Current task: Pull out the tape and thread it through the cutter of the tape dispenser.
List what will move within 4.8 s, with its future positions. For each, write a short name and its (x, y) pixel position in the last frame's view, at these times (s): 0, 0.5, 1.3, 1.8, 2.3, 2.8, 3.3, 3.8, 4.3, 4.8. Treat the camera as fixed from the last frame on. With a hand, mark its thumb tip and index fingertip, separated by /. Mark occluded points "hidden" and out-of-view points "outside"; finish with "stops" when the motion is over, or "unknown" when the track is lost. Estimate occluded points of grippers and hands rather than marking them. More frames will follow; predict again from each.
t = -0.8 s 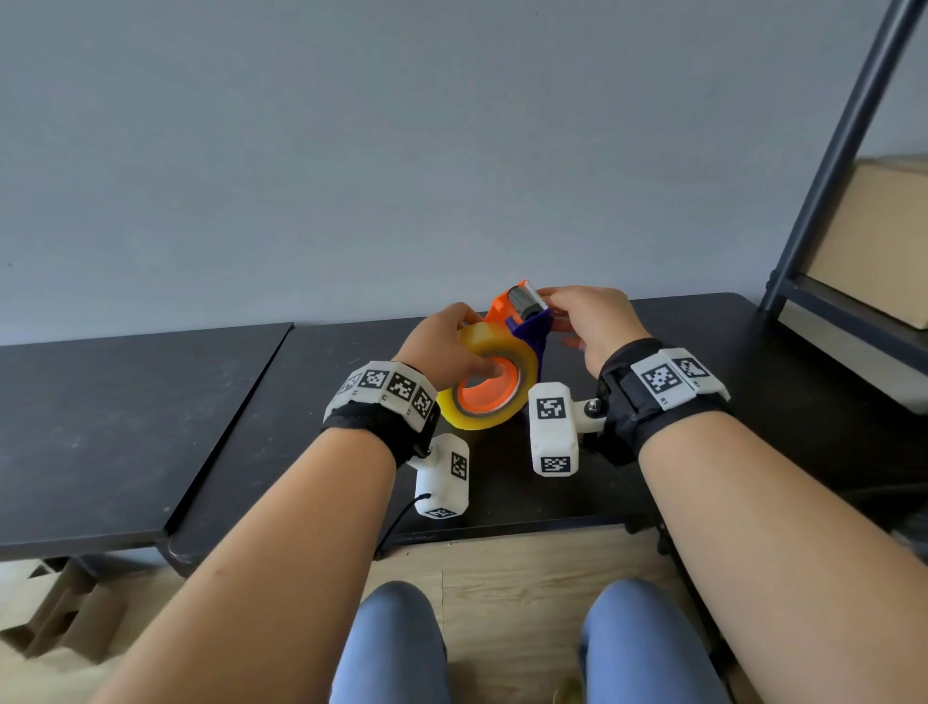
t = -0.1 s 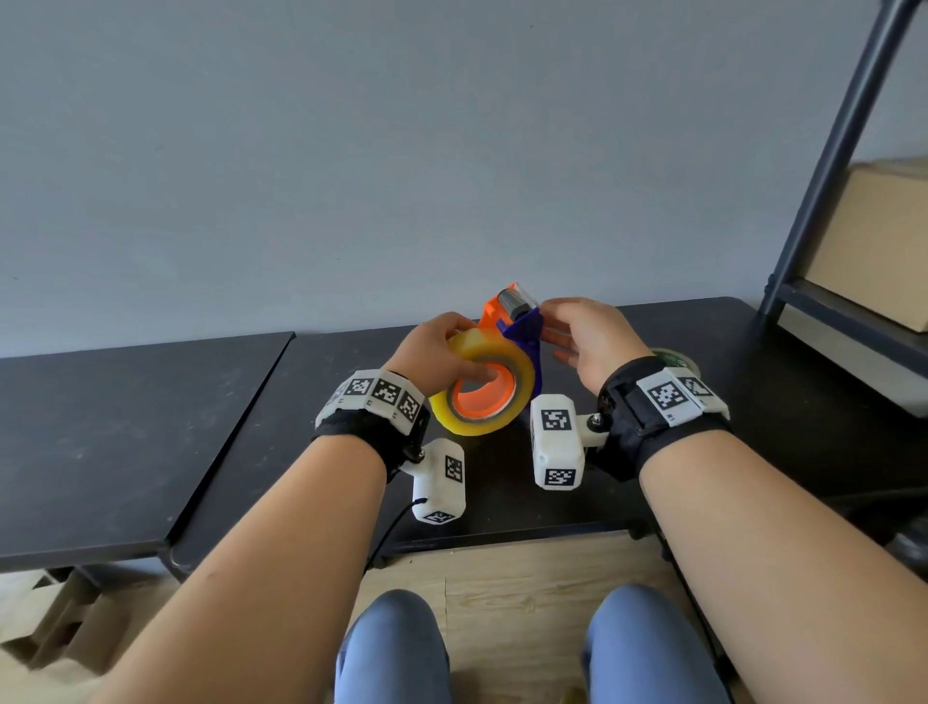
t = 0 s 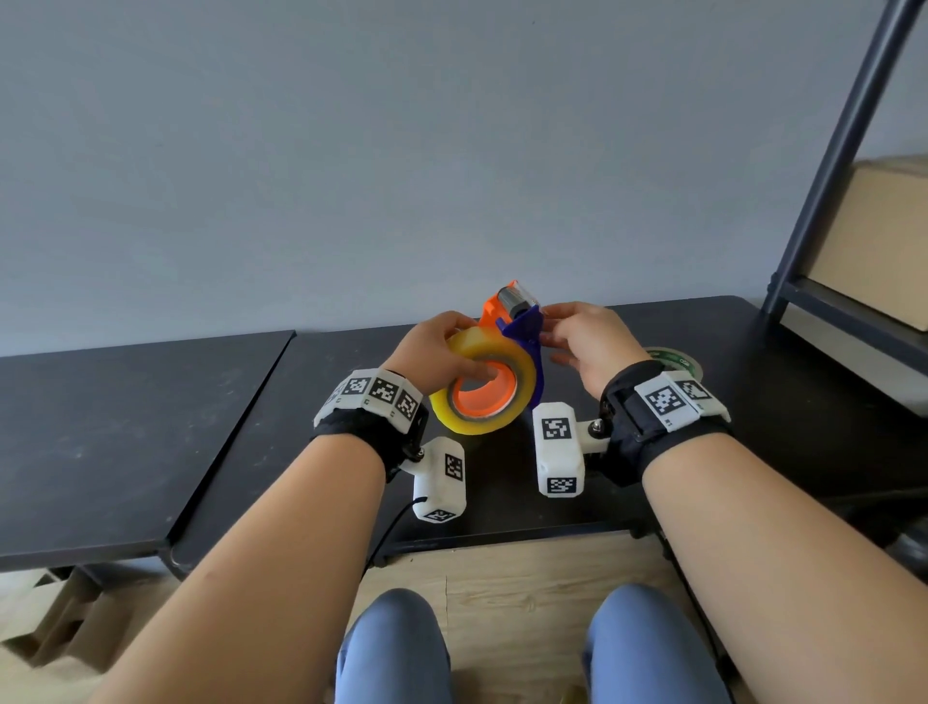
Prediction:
orange and blue tape dispenser with yellow tape roll: (493, 366) (496, 370) (503, 349) (496, 348) (504, 350) (502, 349) (476, 361) stops
left hand: (498, 372)/(480, 328) (494, 381)/(501, 330) (484, 317)/(488, 281) (458, 266)/(465, 274) (446, 266)/(457, 262) (453, 301)/(466, 297) (426, 354)/(443, 334) (421, 374)/(432, 364) (412, 379)/(427, 368) (407, 376)/(425, 379)
right hand: (556, 341)/(538, 316) (542, 373)/(512, 363) (527, 372)/(516, 360) (482, 345)/(494, 354) (498, 337)/(503, 350) (488, 335)/(504, 353) (478, 368)/(484, 372) (478, 377)/(488, 381) (492, 372)/(483, 350) (512, 362)/(495, 333)

